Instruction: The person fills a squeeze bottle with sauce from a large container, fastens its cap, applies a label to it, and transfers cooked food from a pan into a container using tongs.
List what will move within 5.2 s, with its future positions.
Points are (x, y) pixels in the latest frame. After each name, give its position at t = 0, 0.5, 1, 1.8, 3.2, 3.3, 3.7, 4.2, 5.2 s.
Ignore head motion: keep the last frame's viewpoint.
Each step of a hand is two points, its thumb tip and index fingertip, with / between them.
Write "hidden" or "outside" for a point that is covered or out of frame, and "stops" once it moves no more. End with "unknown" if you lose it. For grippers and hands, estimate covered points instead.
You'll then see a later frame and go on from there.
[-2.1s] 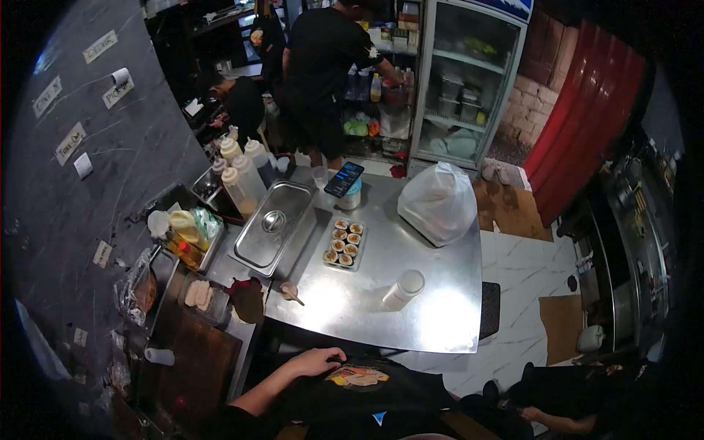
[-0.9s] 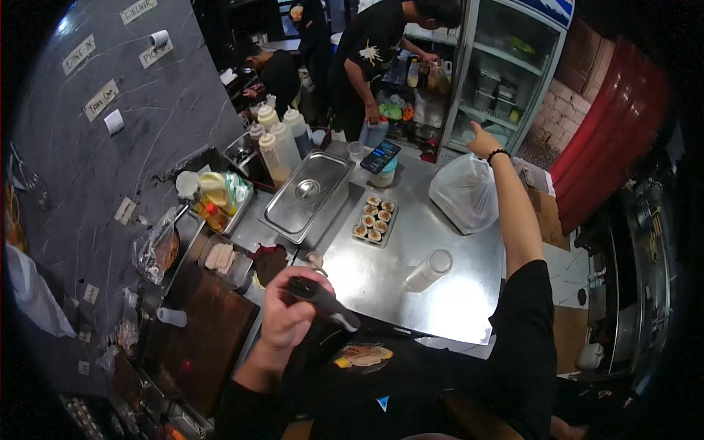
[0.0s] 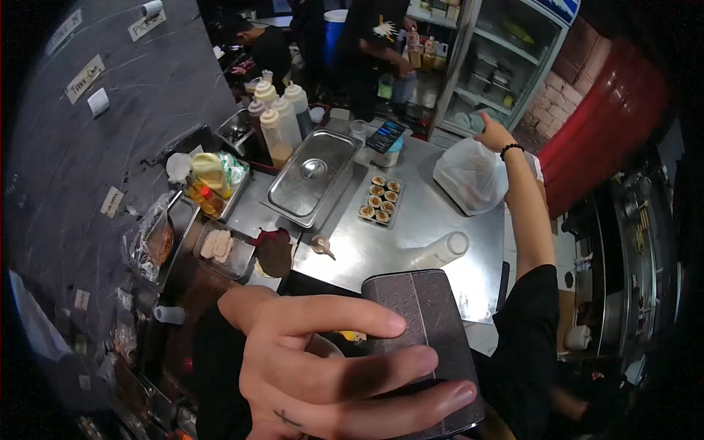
large sesame dressing bottle: hidden hidden hidden (446, 43) (530, 195) (550, 213) (567, 259) (499, 257) (405, 248)
white screw cap: hidden hidden hidden outside (601, 117) (617, 144) (629, 202) (532, 170) hidden
dark gray vape device: (424, 346) (298, 308) (255, 260) (393, 264) (363, 318) hidden hidden hidden hidden
left hand: (409, 407)/outside (289, 371)/(281, 375) (269, 364)/(176, 357) (389, 318)/(392, 331) (372, 321)/(369, 309) (373, 319)/(371, 311) (382, 304)/(382, 297) (503, 201)/(511, 167) (412, 249)/(408, 228)
right hand: (475, 135)/(478, 107) (433, 114)/(435, 87) (426, 115)/(429, 90) (448, 99)/(474, 80) (568, 204)/(520, 126) (579, 236)/(537, 144) (589, 239)/(568, 197) (534, 243)/(471, 206) (382, 267)/(397, 220)

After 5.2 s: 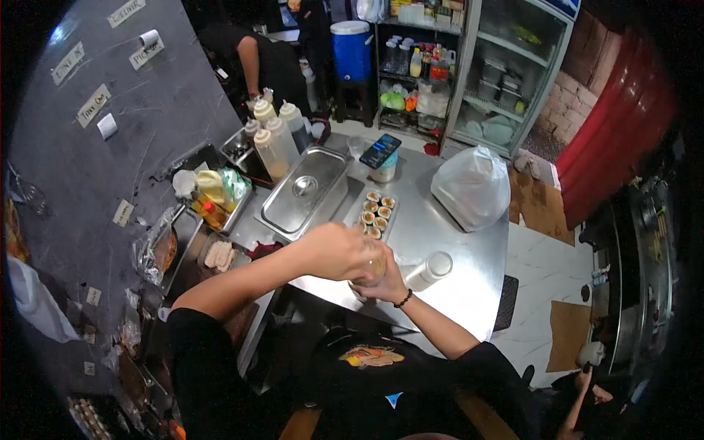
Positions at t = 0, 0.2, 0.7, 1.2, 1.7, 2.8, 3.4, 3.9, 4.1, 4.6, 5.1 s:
large sesame dressing bottle: (371, 269) (365, 277) (361, 288) (365, 301) (371, 239) (362, 260) (373, 284) (436, 327) (465, 332) (494, 333) (524, 311)
white screw cap: hidden hidden hidden hidden hidden (315, 206) hidden hidden hidden (348, 269) (348, 269)
clear open squeeze bottle: (429, 271) (429, 271) (429, 271) (429, 271) (429, 271) (429, 271) (429, 271) (429, 271) (429, 271) (434, 265) (467, 286)
left hand: (372, 272)/(369, 250) (357, 275)/(360, 264) (377, 270)/(358, 266) (368, 296)/(364, 284) (376, 216)/(359, 214) (331, 218)/(325, 198) (339, 278)/(347, 271) (347, 274)/(359, 264) (359, 279)/(369, 264) (436, 289)/(437, 247) (444, 306)/(469, 254)
right hand: (355, 286)/(373, 239) (358, 295)/(366, 248) (358, 291)/(371, 252) (366, 305)/(358, 288) (352, 248)/(386, 217) (348, 279)/(383, 238) (359, 300)/(393, 274) (411, 346)/(451, 330) (434, 348)/(471, 330) (478, 339)/(507, 310) (493, 335)/(543, 308)

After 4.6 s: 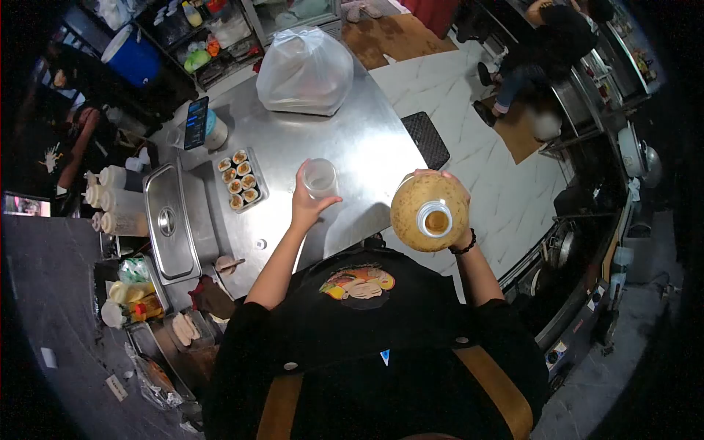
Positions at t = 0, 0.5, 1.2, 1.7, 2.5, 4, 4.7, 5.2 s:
large sesame dressing bottle: (429, 211) (441, 188) (474, 159) (467, 145) (270, 348) (302, 118) (285, 127) (262, 153)
clear open squeeze bottle: (319, 180) (344, 205) (349, 213) (337, 232) (302, 272) (305, 191) (294, 226) (294, 226)
left hand: (341, 199)/(308, 161) (342, 242)/(315, 170) (337, 251)/(320, 186) (335, 273)/(312, 204) (315, 322)/(276, 242) (324, 208)/(287, 184) (274, 237)/(238, 178) (265, 276)/(117, 144)
right hand: (420, 222)/(428, 166) (430, 215)/(466, 153) (487, 163)/(451, 132) (493, 136)/(416, 153) (214, 135)/(198, 359) (295, 190)/(280, 168) (282, 209)/(275, 177) (321, 205)/(320, 181)

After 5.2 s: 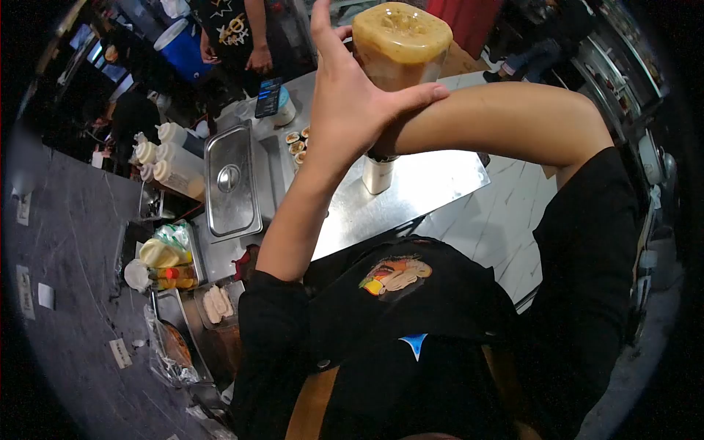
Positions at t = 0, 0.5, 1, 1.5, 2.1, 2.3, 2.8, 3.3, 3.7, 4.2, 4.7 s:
large sesame dressing bottle: (400, 60) (396, 60) (408, 55) (406, 57) (407, 54) stops
left hand: (446, 78)/outside (418, 69)/outside (428, 71)/(383, 13) (433, 69)/(387, 13) (421, 63)/(382, 13) (421, 66)/(385, 11) (427, 65)/(386, 11) (430, 66)/(389, 9) (441, 73)/(393, 9) (433, 69)/(392, 10) (430, 66)/(389, 13)

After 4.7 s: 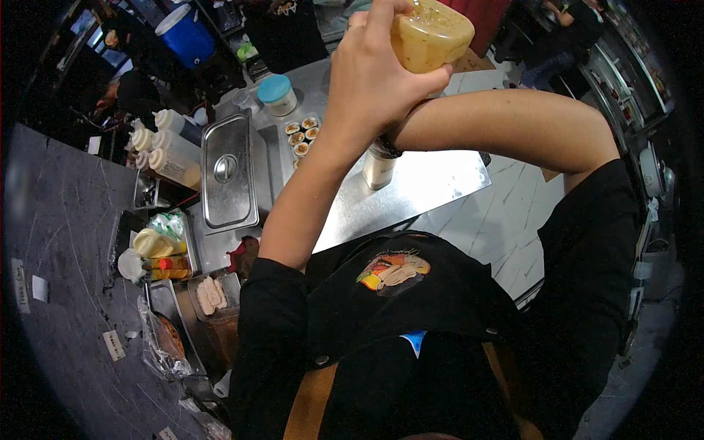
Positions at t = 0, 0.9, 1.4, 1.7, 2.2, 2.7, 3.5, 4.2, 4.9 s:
large sesame dressing bottle: (427, 49) (422, 52) (424, 55) (413, 60) (407, 63) (402, 67) (419, 96) (402, 114) (399, 75)
left hand: (448, 66)/(409, 6) (443, 70)/(399, 8) (443, 83)/(400, 8) (427, 101)/outside (363, 68)/(371, 2) (399, 157)/(384, 129) (355, 92)/(363, 92) (399, 164)/(373, 125) (386, 166)/(373, 142)
right hand: (422, 133)/(415, 122) (419, 134)/(412, 124) (408, 135)/(401, 125) (381, 136)/(375, 125) (373, 133)/(367, 122) (371, 135)/(364, 125) (370, 165)/(361, 156) (464, 111)/(469, 30) (422, 130)/(405, 64)

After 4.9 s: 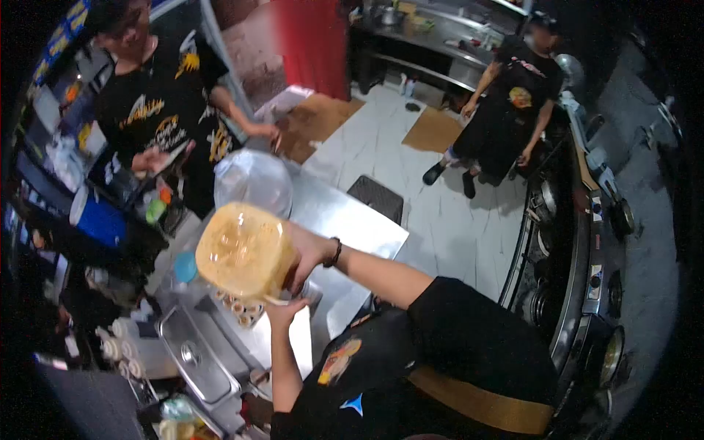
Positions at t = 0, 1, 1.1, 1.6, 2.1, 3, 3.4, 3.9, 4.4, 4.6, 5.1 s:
large sesame dressing bottle: (251, 255) (286, 223) (292, 219) (319, 195) (360, 156) (332, 185) (305, 219) (305, 224) (281, 240) (275, 234) (265, 236)
clear open squeeze bottle: hidden (303, 295) (304, 296) (314, 283) (346, 257) (333, 296) (309, 311) (300, 294) (290, 289) (278, 299) (256, 330)
left hand: (304, 295)/(283, 279) (321, 302)/(293, 280) (321, 303)/(294, 280) (330, 294)/(305, 266) (360, 267)/(334, 240) (342, 288)/(318, 266) (323, 307)/(303, 278) (317, 301)/(296, 272) (313, 291)/(280, 264) (296, 293)/(261, 262) (240, 252)/(214, 208)
right hand: (295, 290)/(252, 236) (306, 209)/(285, 184) (312, 201)/(290, 180) (341, 164)/(323, 150) (393, 133)/(366, 123) (346, 185)/(329, 150) (318, 221)/(308, 185) (326, 213)/(313, 182) (290, 246)/(287, 201) (288, 243)/(286, 197) (286, 237)/(281, 194)

